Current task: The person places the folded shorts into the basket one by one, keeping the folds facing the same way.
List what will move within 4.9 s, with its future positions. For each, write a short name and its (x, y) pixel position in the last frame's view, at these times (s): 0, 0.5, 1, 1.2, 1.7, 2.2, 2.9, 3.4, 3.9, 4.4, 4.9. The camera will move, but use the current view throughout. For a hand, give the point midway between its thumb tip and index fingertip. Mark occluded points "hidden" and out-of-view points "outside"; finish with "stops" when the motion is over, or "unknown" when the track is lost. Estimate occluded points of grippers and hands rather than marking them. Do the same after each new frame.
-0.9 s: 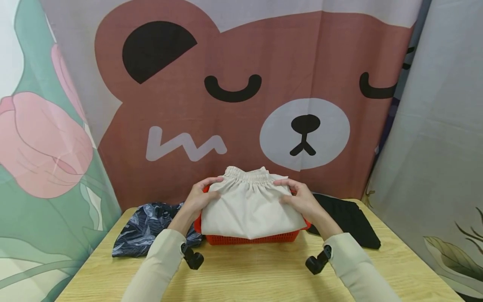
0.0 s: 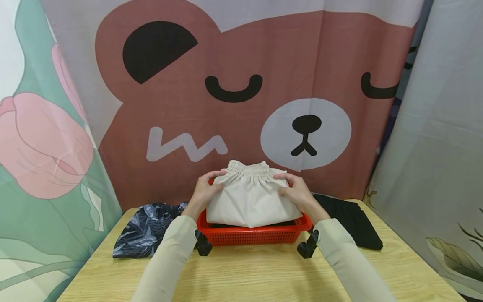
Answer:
cream folded shorts: (250, 196) (250, 197) (252, 205) (252, 207) (250, 210) (250, 212) (251, 215) stops
left hand: (226, 180) (227, 183) (228, 190) (229, 193) (229, 199) (229, 203) (229, 206) (229, 202) (228, 199) (224, 195) (212, 192)
right hand: (278, 185) (277, 187) (276, 195) (276, 198) (276, 202) (277, 205) (278, 205) (277, 202) (274, 197) (266, 188) (252, 189)

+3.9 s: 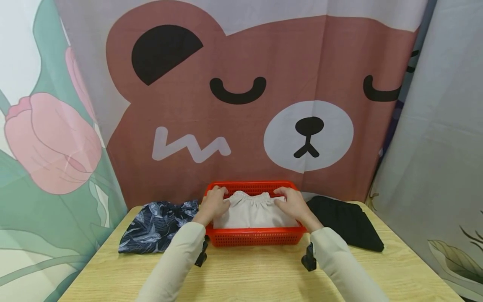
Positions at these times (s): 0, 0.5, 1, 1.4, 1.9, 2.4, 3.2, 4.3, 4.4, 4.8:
left hand: (230, 198) (227, 194) (216, 191) (201, 196) (187, 208) (184, 224) (187, 237) (183, 243) (182, 244) (181, 249)
right hand: (276, 196) (268, 188) (255, 189) (242, 191) (224, 199) (210, 209) (201, 222) stops

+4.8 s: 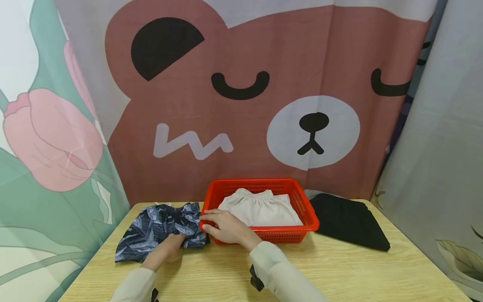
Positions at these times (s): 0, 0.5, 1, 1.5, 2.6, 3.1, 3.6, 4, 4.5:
navy leaf-print folded shorts: (162, 230) (159, 238) (159, 248) (159, 259) hidden hidden (166, 277) stops
left hand: (183, 247) (181, 259) (182, 271) (184, 286) unknown

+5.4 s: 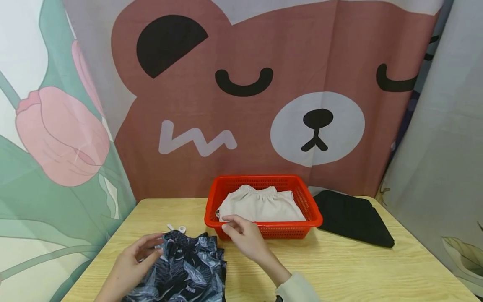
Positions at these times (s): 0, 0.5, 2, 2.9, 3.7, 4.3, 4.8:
left hand: (165, 242) (152, 244) (144, 259) (155, 256) (156, 260) (158, 253) (154, 253)
right hand: (223, 223) (225, 236) (220, 264) (214, 261) (214, 263) (213, 269) (211, 266)

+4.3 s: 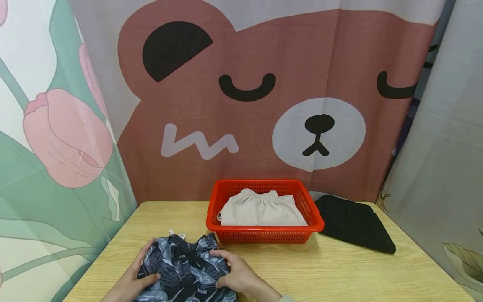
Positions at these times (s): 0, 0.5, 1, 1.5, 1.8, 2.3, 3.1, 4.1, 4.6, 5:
navy leaf-print folded shorts: (182, 273) (179, 271) (172, 271) (175, 263) (183, 257) (203, 250) (227, 237) (249, 221) (256, 213) (260, 209)
left hand: (159, 256) (155, 255) (143, 253) (143, 243) (152, 238) (172, 231) (195, 218) (217, 203) (224, 195) (228, 192)
right hand: (214, 272) (212, 269) (204, 268) (210, 256) (220, 249) (238, 240) (259, 226) (279, 209) (286, 201) (288, 197)

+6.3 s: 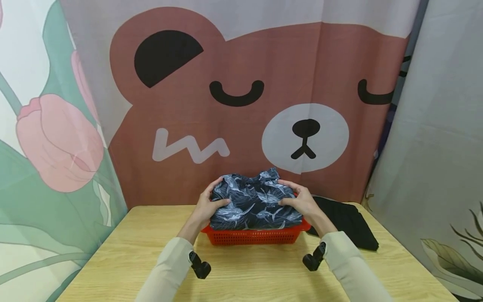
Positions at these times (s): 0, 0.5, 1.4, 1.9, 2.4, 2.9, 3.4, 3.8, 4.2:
left hand: (228, 189) (229, 191) (229, 193) (229, 199) (229, 203) (230, 205) (230, 203) (230, 200) (235, 194)
right hand: (280, 192) (278, 193) (276, 195) (277, 201) (277, 204) (277, 207) (277, 206) (281, 203) (286, 202)

